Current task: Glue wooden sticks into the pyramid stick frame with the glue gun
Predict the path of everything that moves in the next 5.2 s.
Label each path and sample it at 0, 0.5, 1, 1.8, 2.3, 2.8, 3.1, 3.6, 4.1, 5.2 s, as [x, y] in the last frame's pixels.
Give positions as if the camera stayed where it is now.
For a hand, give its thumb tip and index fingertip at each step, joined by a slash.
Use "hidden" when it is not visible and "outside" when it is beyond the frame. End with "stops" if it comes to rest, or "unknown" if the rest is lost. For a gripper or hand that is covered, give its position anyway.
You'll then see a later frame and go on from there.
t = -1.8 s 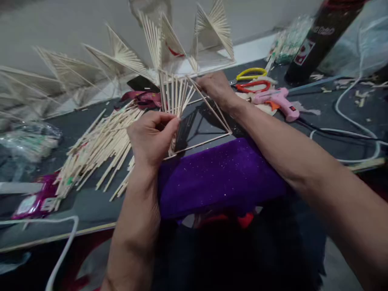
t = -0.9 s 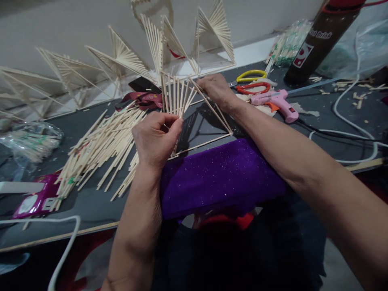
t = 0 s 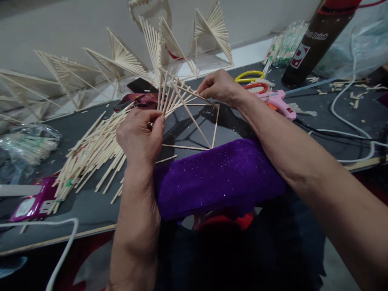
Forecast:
right hand: [200, 97]/[199, 95] [200, 94]/[200, 93] [198, 91]/[198, 92] [195, 90]/[195, 92] [197, 92]/[195, 92] [197, 94]/[193, 92] [197, 95]/[193, 93] [203, 97]/[201, 94] [202, 98]/[200, 95] [285, 64]/[280, 68]

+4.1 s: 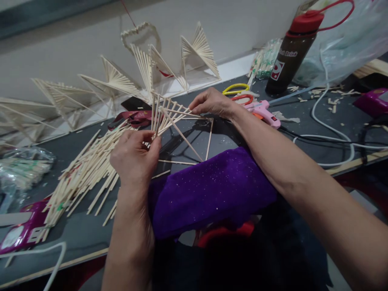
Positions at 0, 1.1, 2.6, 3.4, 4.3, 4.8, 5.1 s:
pink glue gun: [263, 110] [263, 110] [265, 98] [261, 54] [217, 101] stops
right hand: [191, 113]/[190, 110] [263, 81]/[259, 84] [275, 109]/[277, 110] [255, 87]/[255, 75] [218, 114]/[221, 113] stops

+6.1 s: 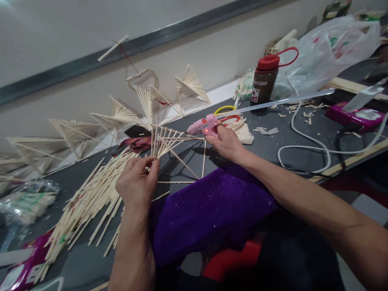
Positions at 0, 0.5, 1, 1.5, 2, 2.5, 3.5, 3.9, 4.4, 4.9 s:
pink glue gun: [206, 126] [206, 126] [206, 125] [206, 126] [206, 128] [207, 125] [250, 124] [246, 133] [250, 133] [250, 133]
right hand: [207, 136]/[208, 132] [207, 137]/[208, 132] [208, 137]/[208, 131] [208, 137]/[208, 131] [209, 138]/[208, 131] [209, 137]/[209, 131] [249, 129]/[252, 131] [243, 131]/[248, 129] [195, 143]/[195, 135] [188, 141]/[194, 135]

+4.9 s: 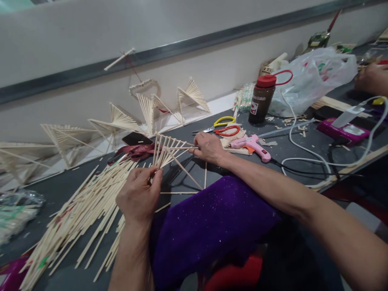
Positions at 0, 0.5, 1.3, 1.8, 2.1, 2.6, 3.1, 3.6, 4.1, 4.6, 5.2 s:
right hand: [190, 150]/[196, 145] [192, 150]/[193, 136] [184, 167]/[179, 161] [181, 164]/[180, 160] [182, 156]/[180, 155] [181, 155]/[179, 158] [179, 156]/[177, 159] [178, 155]/[174, 161] [197, 145]/[195, 148] [193, 145]/[188, 144] [192, 151]/[186, 145]

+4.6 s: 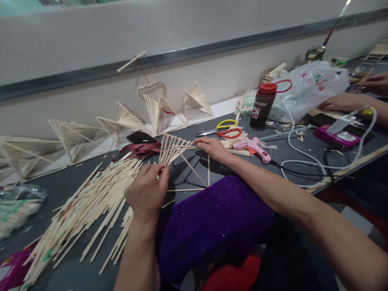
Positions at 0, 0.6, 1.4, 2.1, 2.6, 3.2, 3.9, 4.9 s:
left hand: [164, 167]/[163, 165] [165, 168]/[164, 166] [164, 168]/[162, 167] [165, 167]/[163, 167] [165, 167]/[163, 167] [165, 167]/[164, 167] [165, 169]/[165, 169] [174, 176]/[175, 169]
right hand: [198, 145]/[192, 143] [197, 150]/[191, 145] [197, 153]/[191, 145] stops

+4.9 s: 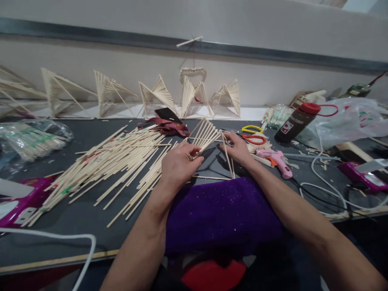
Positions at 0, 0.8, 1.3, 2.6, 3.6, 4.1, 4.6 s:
pink glue gun: [276, 158] [276, 158] [276, 158] [276, 158] [276, 158] [273, 156] [280, 151]
right hand: [222, 146]/[219, 137] [223, 145]/[220, 137] [223, 146]/[220, 137] [223, 147]/[220, 137] [225, 149]/[223, 135] [284, 152]/[281, 152] [285, 161]/[287, 161]

